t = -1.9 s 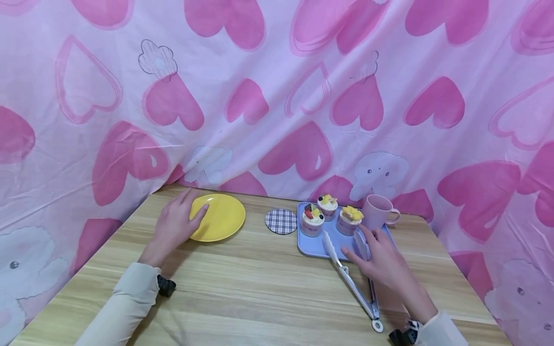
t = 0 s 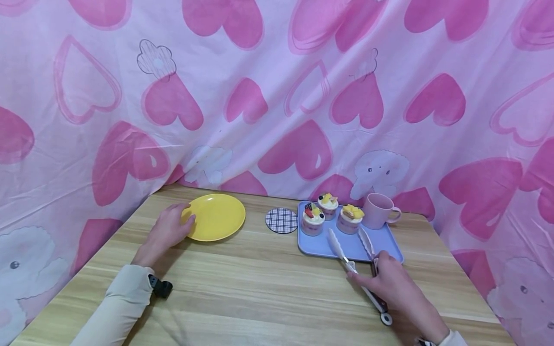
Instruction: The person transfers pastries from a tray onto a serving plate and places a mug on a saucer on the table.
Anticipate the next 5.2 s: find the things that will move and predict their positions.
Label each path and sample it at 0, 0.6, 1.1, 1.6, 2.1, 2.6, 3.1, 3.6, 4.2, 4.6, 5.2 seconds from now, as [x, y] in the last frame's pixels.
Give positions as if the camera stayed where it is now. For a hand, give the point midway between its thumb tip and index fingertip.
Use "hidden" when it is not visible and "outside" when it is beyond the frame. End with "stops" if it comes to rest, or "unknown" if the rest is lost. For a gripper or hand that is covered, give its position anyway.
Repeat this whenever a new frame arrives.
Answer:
metal tongs with white tips: [363, 270] [370, 261] [372, 253] [371, 247] [370, 245] [370, 244] [370, 242] [372, 238] [374, 231] [364, 223] [343, 215]
cupcake with yellow mango topping: [351, 219] [351, 219] [351, 219] [351, 219] [351, 217] [352, 217] [351, 215] [352, 211] [353, 202] [343, 192] [322, 184]
right hand: [365, 271] [374, 260] [377, 252] [377, 253] [376, 251] [376, 250] [377, 247] [378, 244] [379, 236] [368, 228] [346, 220]

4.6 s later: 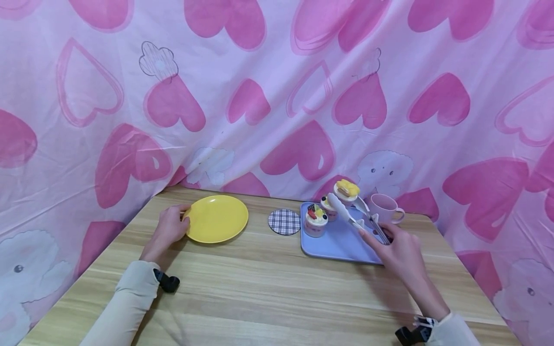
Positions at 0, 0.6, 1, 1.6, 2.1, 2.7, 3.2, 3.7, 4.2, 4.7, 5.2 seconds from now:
metal tongs with white tips: [368, 224] [347, 216] [334, 213] [312, 216] [297, 219] [282, 222] [275, 223] [267, 224] [260, 224] [253, 224] [243, 223]
cupcake with yellow mango topping: [346, 193] [325, 186] [312, 183] [291, 187] [276, 191] [261, 195] [253, 198] [246, 201] [240, 202] [235, 203] [226, 204]
right hand: [372, 230] [350, 221] [335, 219] [313, 221] [298, 224] [284, 225] [275, 227] [267, 229] [260, 234] [253, 236] [243, 235]

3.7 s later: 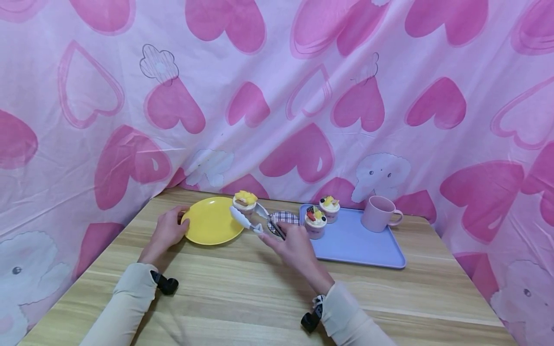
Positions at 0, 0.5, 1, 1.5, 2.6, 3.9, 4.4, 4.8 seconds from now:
metal tongs with white tips: [267, 226] [260, 226] [253, 225] [243, 225] [239, 223] [252, 224] [258, 228] [268, 236]
cupcake with yellow mango topping: [245, 203] [240, 204] [235, 204] [226, 205] stops
right hand: [266, 230] [259, 235] [253, 238] [242, 236] [239, 227] [254, 227] [260, 231] [269, 238]

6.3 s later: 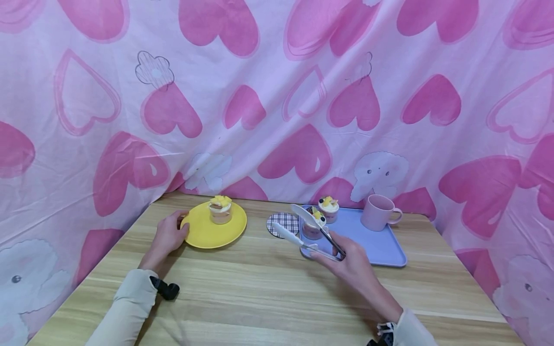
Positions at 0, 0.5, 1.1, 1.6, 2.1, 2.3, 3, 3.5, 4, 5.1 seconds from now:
metal tongs with white tips: [319, 239] [330, 234] [338, 235] [339, 236] [338, 240] [337, 240] [336, 241] [337, 240] [333, 241] [323, 241]
cupcake with strawberry and chocolate topping: [314, 223] [314, 223] [314, 223] [314, 223] [314, 223] [314, 223] [315, 223] [314, 221] [308, 221] [297, 222]
right hand: [319, 244] [333, 238] [340, 237] [343, 239] [341, 246] [341, 247] [341, 246] [342, 244] [337, 244] [325, 245]

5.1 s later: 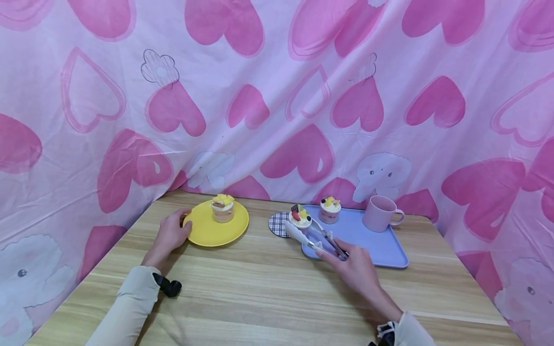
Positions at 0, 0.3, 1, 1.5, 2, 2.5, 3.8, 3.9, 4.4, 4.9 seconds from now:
metal tongs with white tips: [325, 241] [318, 243] [307, 244] [299, 239] [287, 235] [278, 235] [262, 230] [260, 230] [253, 232] [258, 237]
cupcake with strawberry and chocolate topping: [299, 221] [293, 223] [283, 223] [273, 219] [261, 216] [254, 217] [238, 217] [236, 217] [227, 218] [227, 220]
right hand: [327, 245] [319, 247] [309, 248] [301, 242] [288, 238] [280, 238] [262, 233] [260, 233] [253, 237] [258, 241]

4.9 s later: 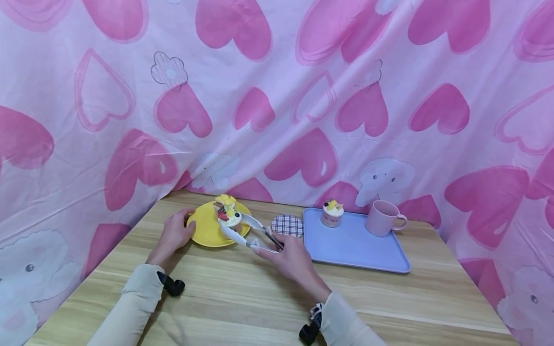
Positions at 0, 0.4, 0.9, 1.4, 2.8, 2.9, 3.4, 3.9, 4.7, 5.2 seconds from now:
metal tongs with white tips: [261, 238] [264, 241] [255, 244] [255, 245] [267, 241] [269, 241] [280, 246] [295, 247] [308, 244] [322, 235]
cupcake with strawberry and chocolate topping: [230, 221] [228, 222] [219, 224] [218, 224] [213, 223] stops
right hand: [261, 242] [263, 245] [254, 248] [254, 247] [267, 245] [270, 244] [280, 252] [294, 253] [312, 247] [324, 239]

